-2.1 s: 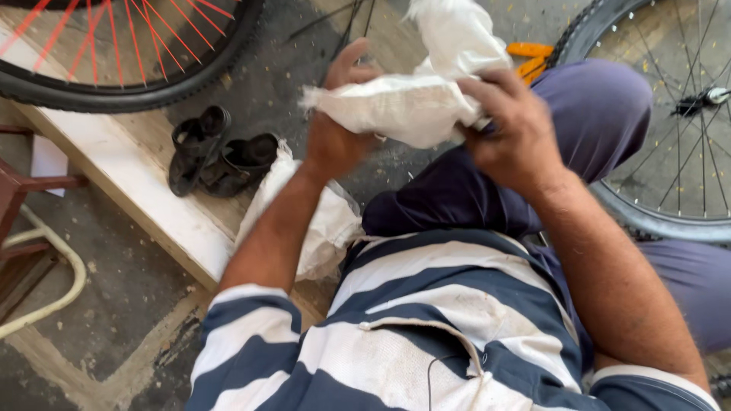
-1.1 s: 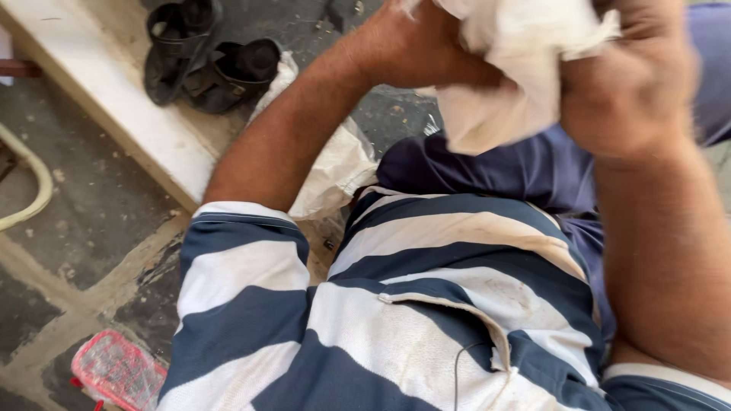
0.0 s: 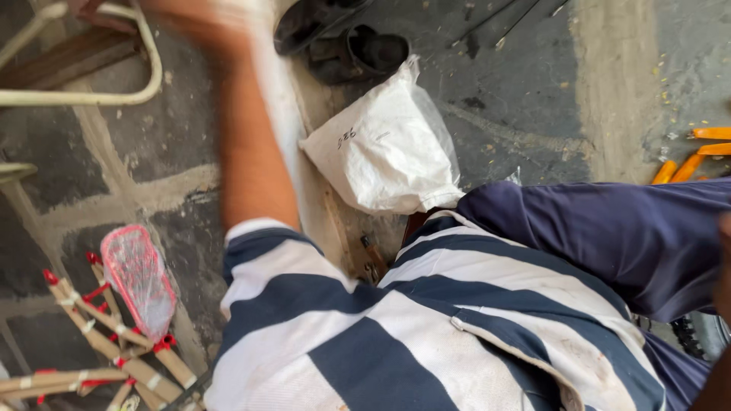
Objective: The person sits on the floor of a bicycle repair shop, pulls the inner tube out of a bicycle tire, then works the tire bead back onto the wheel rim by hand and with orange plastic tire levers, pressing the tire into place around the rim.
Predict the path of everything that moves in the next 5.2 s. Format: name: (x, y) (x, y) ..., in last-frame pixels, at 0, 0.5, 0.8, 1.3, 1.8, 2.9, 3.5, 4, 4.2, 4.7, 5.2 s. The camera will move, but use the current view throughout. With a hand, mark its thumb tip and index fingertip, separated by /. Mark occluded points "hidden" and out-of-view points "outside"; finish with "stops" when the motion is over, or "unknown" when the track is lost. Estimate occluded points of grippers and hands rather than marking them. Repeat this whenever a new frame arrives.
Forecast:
crumpled white plastic sack piece: (246, 9) outside outside (474, 139) hidden hidden hidden hidden hidden hidden hidden
black rubber inner tube: hidden hidden hidden (655, 382) (655, 382) outside outside outside outside outside outside
right hand: (690, 244)/(723, 236) (656, 260)/(702, 259) (643, 300)/(689, 320) (684, 407)/outside (652, 357)/outside outside outside outside outside outside outside

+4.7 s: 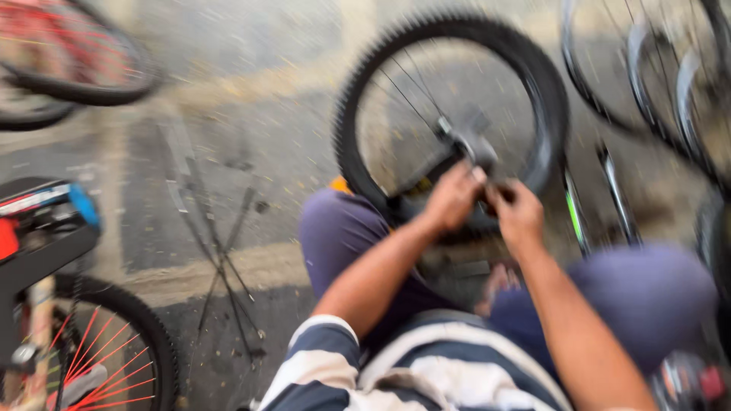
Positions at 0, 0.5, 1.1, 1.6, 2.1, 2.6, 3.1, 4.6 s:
black rubber inner tube: (466, 154) (472, 165) (475, 168) (474, 170) (475, 170) (475, 171) (475, 169) (457, 185)
left hand: (481, 174)/(482, 173) (478, 178)/(483, 167) (483, 184)/(486, 174) (485, 184)/(486, 173) (485, 186)/(486, 174) (485, 186)/(486, 174) (484, 184)/(484, 172) (453, 168)/(466, 172)
right hand: (493, 190)/(493, 190) (494, 197)/(488, 202) (492, 201)/(489, 205) (494, 198)/(488, 202) (496, 196)/(486, 203) (489, 202)/(488, 200) (488, 205)/(489, 199) (524, 246)/(535, 239)

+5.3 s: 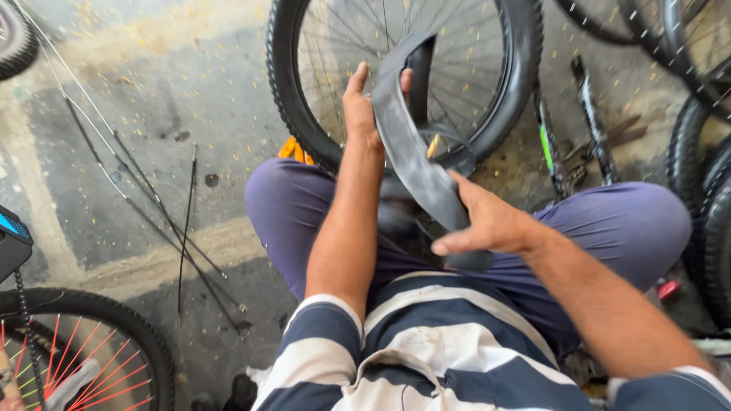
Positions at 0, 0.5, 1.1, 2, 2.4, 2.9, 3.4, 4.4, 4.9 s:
black rubber inner tube: (409, 154) (427, 15) (412, 67) (436, 137) (435, 137) (455, 149) (455, 143) (465, 111) (440, 105)
bicycle wheel with knobby black tire: (402, 51) (402, 51) (402, 51) (402, 51) (402, 51) (401, 107) (400, 108) (404, 97) (409, 51)
left hand: (360, 60)/(400, 63) (249, 3)/outside (378, 106)/(379, 109) (356, 121)/(349, 124) (332, 121)/(318, 128) (428, 193)/(420, 174) (426, 193)/(424, 192) (440, 175)/(439, 165) (429, 171)/(425, 166)
right hand: (445, 248)/(432, 176) outside (488, 131)/(481, 109) (505, 106)/(505, 95) (486, 133)/(481, 116) (472, 165)/(472, 137) (453, 167)/(443, 149) (472, 153)/(462, 150) (450, 144)/(435, 139)

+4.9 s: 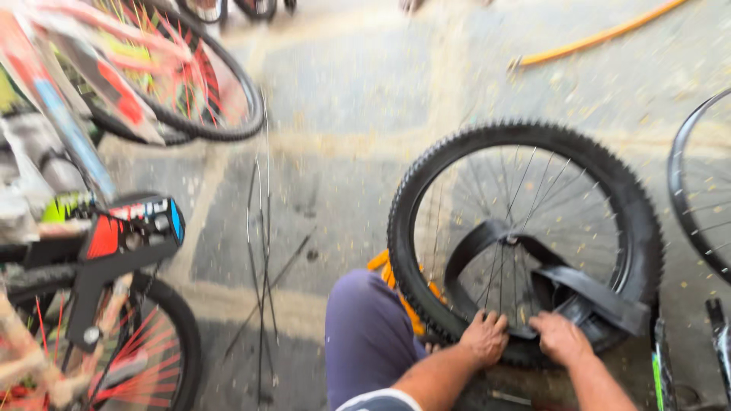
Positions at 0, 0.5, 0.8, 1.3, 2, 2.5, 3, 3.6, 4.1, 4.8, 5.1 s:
black rubber inner tube: (537, 285) (544, 276) (541, 283) (544, 300) (569, 341) (573, 343) (571, 340) (566, 336) (564, 349) (565, 334) (556, 323)
bicycle wheel with knobby black tire: (516, 240) (522, 240) (518, 243) (518, 242) (508, 316) (510, 317) (508, 314) (505, 312) (497, 314) (497, 299) (517, 284)
left hand: (505, 345)/(503, 337) (501, 332)/(497, 324) (470, 340)/(474, 322) (488, 331)/(487, 322) (509, 357)/(509, 356) (514, 356)/(513, 355) (505, 360)/(510, 349) (495, 352)/(501, 345) (491, 350)/(492, 342) (503, 346)/(499, 336) (514, 345)/(508, 327)
right hand: (537, 328)/(522, 315) (524, 322)/(510, 306) (502, 354)/(495, 314) (512, 360)/(505, 346) outside/(544, 406) (541, 402)/(539, 393) (531, 380)/(533, 379) (527, 380)/(525, 362) (619, 340)/(635, 345) (611, 395)/(636, 396) (612, 386)/(632, 383)

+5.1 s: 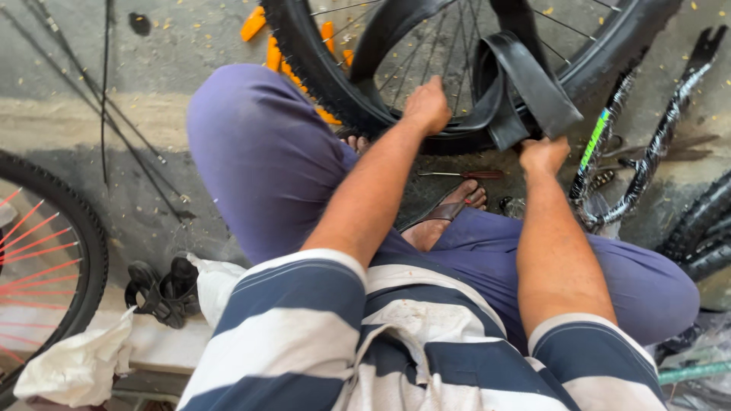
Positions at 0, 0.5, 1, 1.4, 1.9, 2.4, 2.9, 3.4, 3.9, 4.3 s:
black rubber inner tube: (497, 74) (499, 80) (497, 72) (498, 71) (465, 47) (465, 47) (515, 63) (514, 76) stops
bicycle wheel with knobby black tire: (457, 17) (457, 33) (458, 36) (457, 34) outside outside (470, 3) (457, 37) (461, 36) (463, 36)
left hand: (442, 104)/(438, 81) (436, 95)/(440, 81) (436, 95)/(440, 85) (442, 98)/(441, 79) outside outside (435, 114)/(434, 109) (431, 121)/(424, 123) (436, 120)/(429, 125) (436, 118)/(427, 123)
right hand: (532, 130)/(551, 123) (556, 162)/(567, 151) (506, 117)/(503, 109) (501, 114)/(499, 105) (487, 79)/(487, 56) (487, 75)/(485, 60) (467, 93)/(471, 83) (458, 104)/(450, 96) (450, 113)/(449, 102) (455, 109)/(457, 95)

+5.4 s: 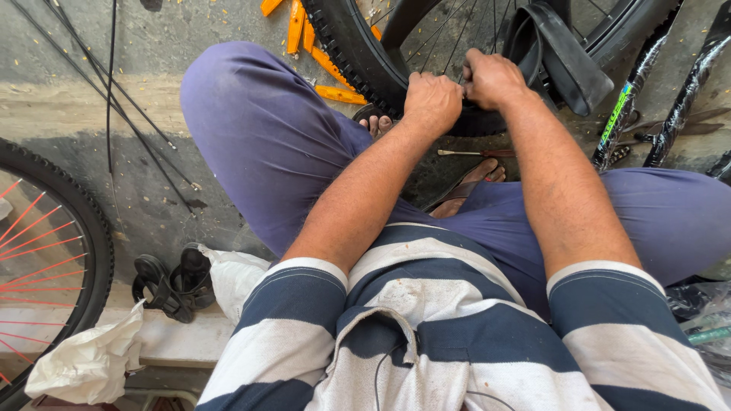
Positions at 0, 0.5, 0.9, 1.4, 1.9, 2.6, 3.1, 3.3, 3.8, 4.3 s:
black rubber inner tube: (535, 48) (536, 49) (532, 29) (529, 25) (538, 45) (536, 51) (532, 49) (533, 55) (531, 60) (524, 65)
bicycle wheel with knobby black tire: (480, 11) (487, 4) outside outside outside (473, 15) (462, 15) (463, 18) (456, 19) (453, 23)
left hand: (454, 96)/(443, 103) (452, 94)/(443, 99) (452, 88)/(445, 91) (450, 87)/(444, 92) (447, 90)/(441, 94) (446, 93)/(441, 96) (445, 103)/(444, 107) (438, 115)/(444, 113) (448, 86)/(442, 76) (440, 67)/(437, 68)
right hand: (468, 90)/(471, 75) (462, 85)/(469, 68) (457, 76)/(469, 59) (465, 59)/(470, 57) (463, 70)/(472, 66) (465, 68)/(474, 63) (465, 97)/(460, 66) (464, 99)/(458, 72) (454, 102)/(457, 68) (447, 106)/(456, 64)

